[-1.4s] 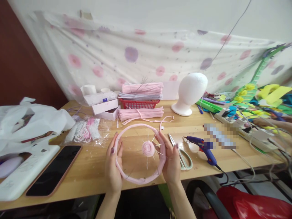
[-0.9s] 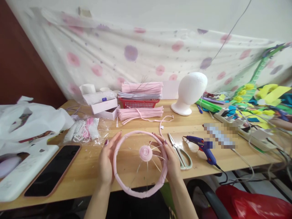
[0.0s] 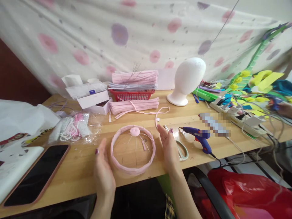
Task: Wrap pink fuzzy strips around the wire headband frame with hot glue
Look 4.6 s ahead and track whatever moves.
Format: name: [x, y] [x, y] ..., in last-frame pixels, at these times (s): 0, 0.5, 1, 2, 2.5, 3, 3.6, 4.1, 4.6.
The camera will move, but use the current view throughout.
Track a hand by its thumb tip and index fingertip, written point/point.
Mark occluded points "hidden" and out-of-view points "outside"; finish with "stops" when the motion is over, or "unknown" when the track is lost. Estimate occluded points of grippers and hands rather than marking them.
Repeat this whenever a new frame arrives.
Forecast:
pink-wrapped wire headband frame: [133, 150] [133, 150] [133, 150] [119, 139] [121, 138] [121, 137] [121, 137] [122, 135] [128, 134]
small pink scrap piece: [144, 145] [144, 145] [144, 145] [178, 128] outside hidden hidden hidden hidden
left hand: [98, 146]/[105, 137] [120, 148]/[109, 137] [137, 146]/[125, 129] [113, 137]/[107, 127] [118, 136]/[111, 127] [122, 144]/[117, 129] [123, 133]/[131, 119] [105, 146]/[104, 136] [112, 139]/[110, 130]
right hand: [170, 129]/[157, 125] [165, 133]/[166, 136] [168, 135]/[165, 141] [178, 128]/[176, 129] outside [276, 146]/[213, 118] [152, 126]/[150, 125] [156, 116]/[157, 130] unknown

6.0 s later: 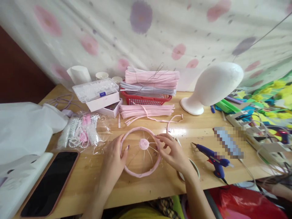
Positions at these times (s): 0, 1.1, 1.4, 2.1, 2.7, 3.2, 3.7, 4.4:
pink-wrapped wire headband frame: [141, 152] [142, 151] [139, 149] [138, 157] [135, 165] [140, 177] [139, 178] [138, 162]
left hand: [124, 146]/[126, 137] [127, 146]/[126, 137] [123, 141]/[124, 139] [124, 138]/[121, 143] [117, 139]/[118, 150] [121, 145]/[120, 159] [117, 150]/[111, 160] [123, 141]/[121, 146]
right hand: [159, 145]/[154, 138] [157, 140]/[157, 144] [153, 136]/[151, 131] [159, 140]/[155, 128] [168, 160]/[155, 151] [165, 147]/[161, 159] [168, 159]/[167, 171] [167, 145]/[158, 141]

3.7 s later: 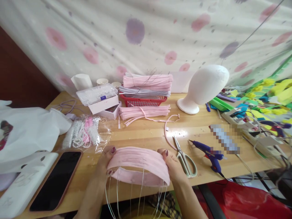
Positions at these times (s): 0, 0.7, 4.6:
pink-wrapped wire headband frame: [138, 172] [136, 158] [143, 151]
left hand: [117, 146]/[112, 157] [122, 138]/[121, 144] [116, 167]/[118, 160]
right hand: [162, 150]/[164, 164] [163, 141]/[156, 139] [166, 85]/[158, 90]

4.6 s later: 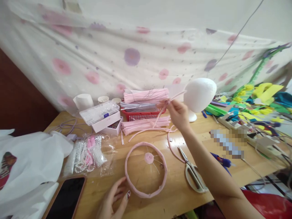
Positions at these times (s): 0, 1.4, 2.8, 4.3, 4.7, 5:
long pink fuzzy strip: [166, 105] [193, 166] [175, 171] [171, 184] [171, 185] [170, 183]
right hand: [167, 101]/[159, 105] [185, 163]/[179, 163] [161, 168]/[159, 166] [169, 188]/[163, 195] [169, 188]/[164, 199] [165, 181]/[159, 186]

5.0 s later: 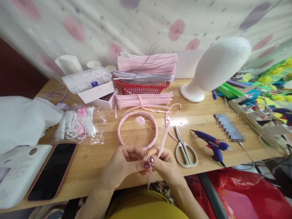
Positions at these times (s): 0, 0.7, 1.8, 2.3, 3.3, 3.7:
long pink fuzzy strip: [155, 160] [156, 156] [156, 152] [159, 156] [166, 154] [172, 161]
left hand: [152, 164]/[146, 161] [141, 154]/[148, 155] [144, 145]/[146, 147] [150, 148]/[153, 151] [155, 148]/[156, 152] [157, 151]/[157, 157]
right hand: [148, 158]/[143, 162] [147, 149]/[145, 147] [152, 145]/[145, 142] [152, 147]/[147, 144] [156, 152]/[153, 144] [160, 159]/[157, 157]

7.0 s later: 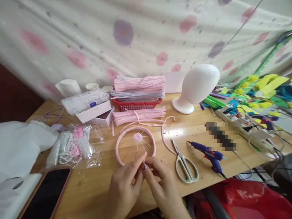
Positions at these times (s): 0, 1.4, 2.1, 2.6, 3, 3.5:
long pink fuzzy strip: [147, 169] [164, 179] [165, 180] [167, 179] stops
left hand: [140, 166]/[148, 155] [141, 174]/[147, 170] [142, 177]/[146, 175] [143, 178]/[148, 178] [144, 177]/[147, 177] [141, 177]/[144, 177]
right hand: [143, 167]/[137, 165] [148, 177]/[131, 176] [148, 177]/[134, 181] [149, 176]/[139, 183] [148, 177]/[140, 178] [148, 178]/[146, 179]

